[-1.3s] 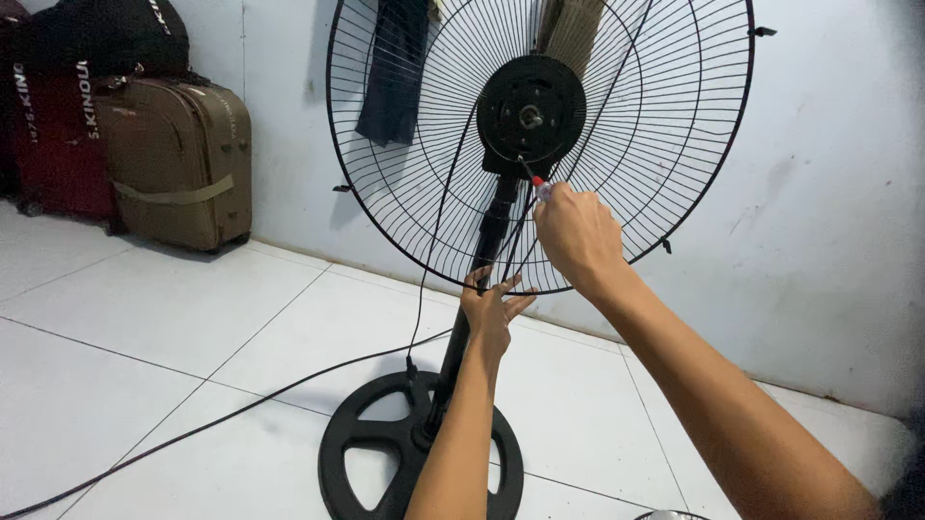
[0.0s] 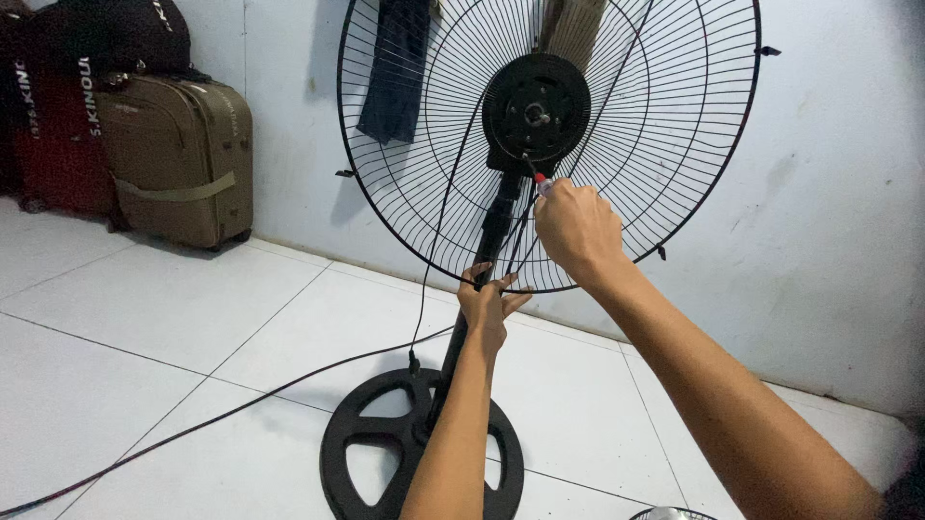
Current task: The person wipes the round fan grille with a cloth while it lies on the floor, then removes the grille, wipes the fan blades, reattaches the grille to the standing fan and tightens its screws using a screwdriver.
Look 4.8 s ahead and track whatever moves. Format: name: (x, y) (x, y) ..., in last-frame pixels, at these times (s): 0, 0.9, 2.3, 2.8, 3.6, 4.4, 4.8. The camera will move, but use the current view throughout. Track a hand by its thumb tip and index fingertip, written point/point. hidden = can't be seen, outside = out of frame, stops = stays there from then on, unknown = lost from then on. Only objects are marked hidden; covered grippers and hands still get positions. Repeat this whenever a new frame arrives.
screwdriver with red and clear purple handle: (542, 181) (540, 180) (554, 171) (543, 176) (547, 168) stops
right hand: (545, 199)/(556, 209) (543, 197)/(556, 208) (569, 165)/(561, 181) (547, 188)/(563, 203) (546, 172)/(558, 184) (549, 166)/(553, 191) (563, 164)/(554, 165)

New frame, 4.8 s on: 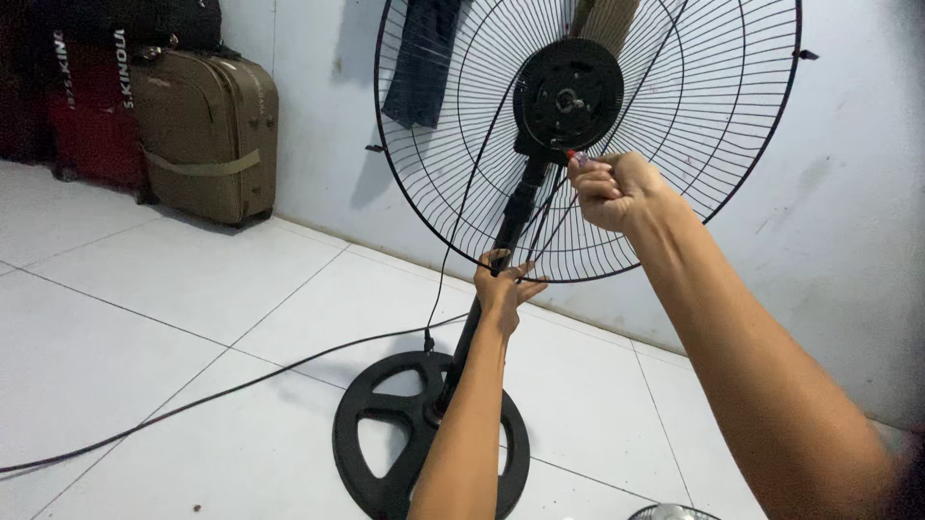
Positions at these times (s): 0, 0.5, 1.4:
right hand: (590, 159)/(580, 160) (583, 181)/(590, 180) (607, 166)/(581, 172)

